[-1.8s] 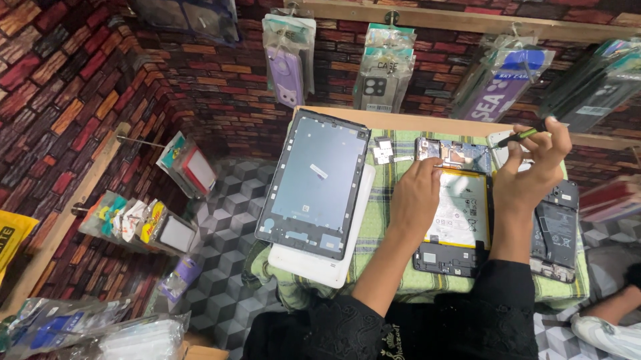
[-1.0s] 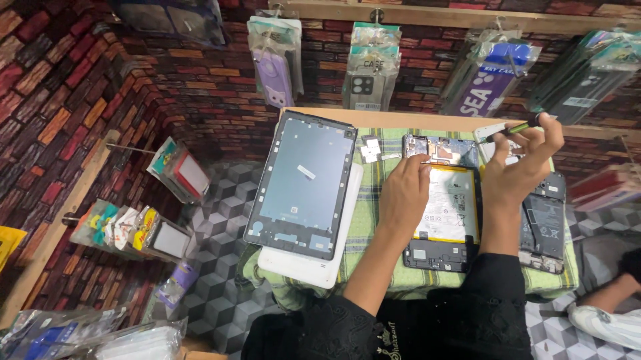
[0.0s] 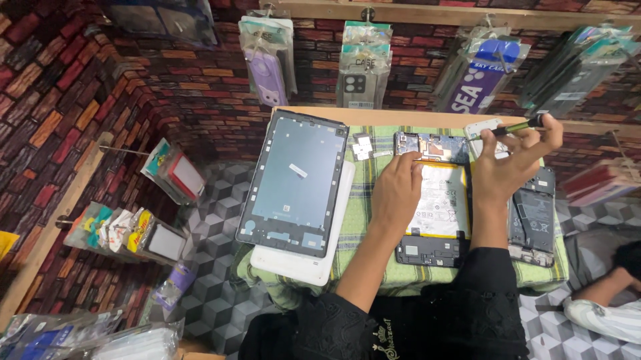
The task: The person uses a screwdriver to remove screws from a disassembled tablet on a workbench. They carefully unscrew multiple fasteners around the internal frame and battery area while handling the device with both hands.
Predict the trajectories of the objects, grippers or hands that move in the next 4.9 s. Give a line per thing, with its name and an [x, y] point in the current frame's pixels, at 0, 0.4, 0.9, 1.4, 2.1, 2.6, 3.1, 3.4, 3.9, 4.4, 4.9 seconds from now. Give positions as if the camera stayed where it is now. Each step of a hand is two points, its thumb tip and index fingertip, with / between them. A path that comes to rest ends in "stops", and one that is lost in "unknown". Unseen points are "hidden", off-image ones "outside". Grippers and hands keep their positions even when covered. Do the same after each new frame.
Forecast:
black and green precision screwdriver: [511, 128] [510, 128] [500, 124] [505, 126] [505, 126] [502, 127] [510, 130] [510, 131] [513, 133] [520, 136] [348, 192]
left hand: [418, 165]/[417, 157] [419, 164]/[417, 156] [422, 161]/[417, 157] [422, 162]/[418, 156] [420, 162]/[416, 156] [421, 162]/[416, 156] [421, 163]/[417, 156] [421, 163]/[417, 156] [422, 163]/[417, 156] [419, 163]/[417, 156] [399, 179]/[408, 176]
right hand: [487, 134]/[545, 119] [493, 128]/[542, 116] [494, 134]/[534, 113] [492, 134]/[536, 118] [491, 135]/[536, 120] [490, 136]/[534, 116] [498, 137]/[546, 123] [496, 134]/[543, 121] [497, 137]/[543, 128] [502, 138]/[557, 139] [342, 207]/[370, 194]

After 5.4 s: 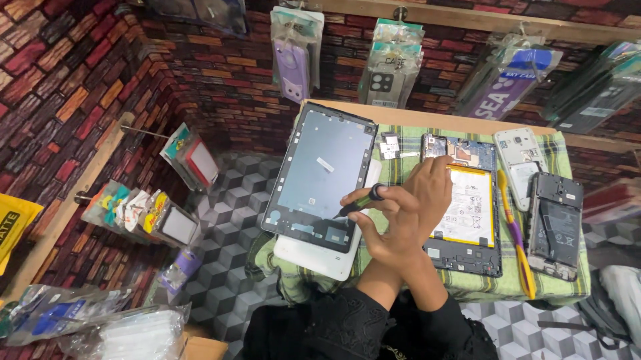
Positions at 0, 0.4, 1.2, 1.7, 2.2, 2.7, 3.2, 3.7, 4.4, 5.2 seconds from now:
black and green precision screwdriver: [359, 203] [376, 197] [493, 158] [493, 159] [491, 159] [491, 160] [495, 162] [500, 165] [496, 132] [488, 128]
left hand: [415, 184]/[424, 179] [408, 178]/[417, 170] [428, 159]/[431, 152] [434, 161]/[433, 153] [431, 160]/[430, 154] [430, 160]/[431, 156] [431, 159]/[430, 156] [436, 158]/[435, 158] [412, 150]/[422, 150] [416, 154]/[423, 153]
right hand: [350, 210]/[381, 193] [364, 207]/[414, 189] [480, 159]/[541, 157] [480, 159]/[543, 158] [479, 159]/[543, 158] [478, 160]/[543, 158] [478, 165]/[547, 165] [482, 166]/[553, 169] [479, 137]/[532, 124] [475, 136]/[515, 120]

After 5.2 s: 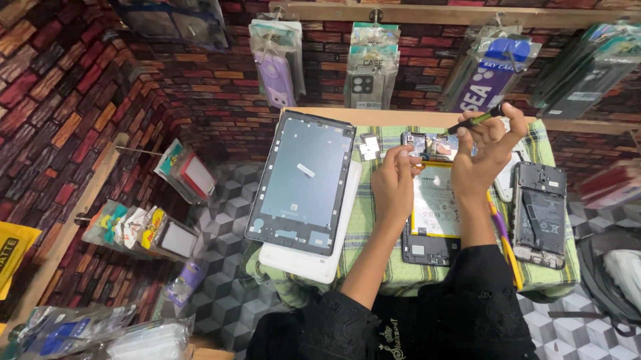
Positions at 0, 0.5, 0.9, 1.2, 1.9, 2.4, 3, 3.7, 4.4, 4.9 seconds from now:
right hand: [462, 130]/[499, 111] [463, 128]/[497, 105] [464, 121]/[505, 102] [467, 124]/[512, 106] [464, 130]/[499, 114] [455, 131]/[498, 113] [453, 131]/[496, 114] [454, 132]/[496, 113] [461, 132]/[501, 113] [452, 130]/[501, 114]

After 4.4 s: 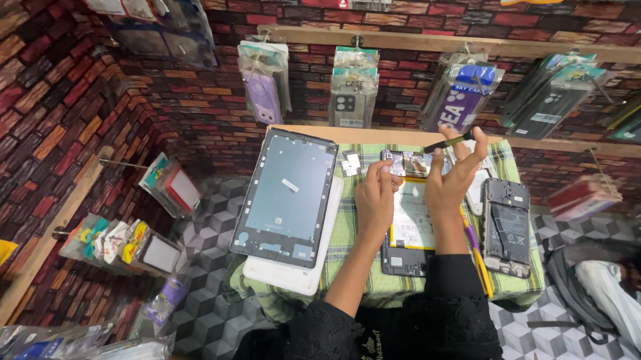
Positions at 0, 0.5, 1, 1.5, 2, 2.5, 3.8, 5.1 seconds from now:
black and green precision screwdriver: [447, 143] [450, 145] [459, 154] [309, 207] [289, 220] [289, 219] [467, 170] [462, 173]
left hand: [386, 167]/[393, 165] [387, 166]/[394, 165] [392, 169]/[398, 169] [394, 173]/[401, 170] [400, 166]/[406, 165] [399, 165]/[405, 163] [408, 179]/[409, 168] [406, 177]/[411, 172]
right hand: [438, 149]/[472, 132] [430, 146]/[473, 133] [438, 157]/[499, 153] [311, 212]/[325, 203] [291, 228]/[299, 203] [288, 229]/[296, 210] [449, 175]/[506, 165] [445, 177]/[500, 169]

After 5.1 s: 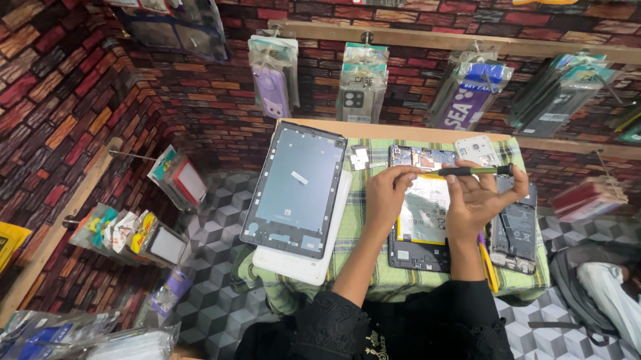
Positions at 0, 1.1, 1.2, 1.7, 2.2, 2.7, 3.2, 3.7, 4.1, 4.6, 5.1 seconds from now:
black and green precision screwdriver: [469, 171] [507, 154] [509, 144] [497, 145] [468, 144] [467, 142] [465, 140] [472, 138] [471, 139] [469, 139] [475, 138]
left hand: [412, 175]/[417, 170] [410, 171]/[415, 165] [411, 171]/[415, 166] [407, 169]/[412, 166] [400, 164]/[405, 164] [401, 164]/[406, 164] [403, 163]/[407, 163] [403, 163]/[408, 163] [405, 163]/[409, 163] [398, 164]/[405, 163] [390, 166]/[395, 160]
right hand: [451, 175]/[506, 168] [490, 167]/[546, 154] [492, 157]/[548, 142] [479, 155]/[533, 141] [456, 153]/[494, 136] [456, 152]/[492, 133] [456, 143]/[495, 124] [464, 145]/[500, 126] [451, 145]/[494, 127] [465, 146]/[498, 128] [455, 142]/[500, 127]

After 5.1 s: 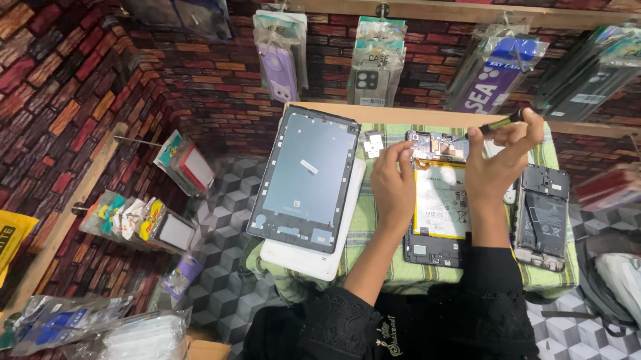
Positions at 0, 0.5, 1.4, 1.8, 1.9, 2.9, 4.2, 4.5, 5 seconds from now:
black and green precision screwdriver: [498, 123] [495, 128] [487, 130] [487, 132] [487, 132] [490, 135] stops
small silver metal shield plate: [374, 145] [374, 145] hidden hidden hidden hidden [422, 147] stops
left hand: [404, 152]/[409, 146] [400, 171]/[396, 142] [386, 149]/[377, 121] [380, 146]/[376, 129] [380, 148]/[378, 134] [432, 170]/[432, 143] [413, 152]/[424, 144] [426, 168]/[423, 138] [422, 160]/[419, 125]
right hand: [475, 127]/[528, 110] [486, 135]/[529, 119] [475, 134]/[518, 122] [473, 136]/[518, 124] [472, 136]/[517, 125] [477, 137]/[526, 126] stops

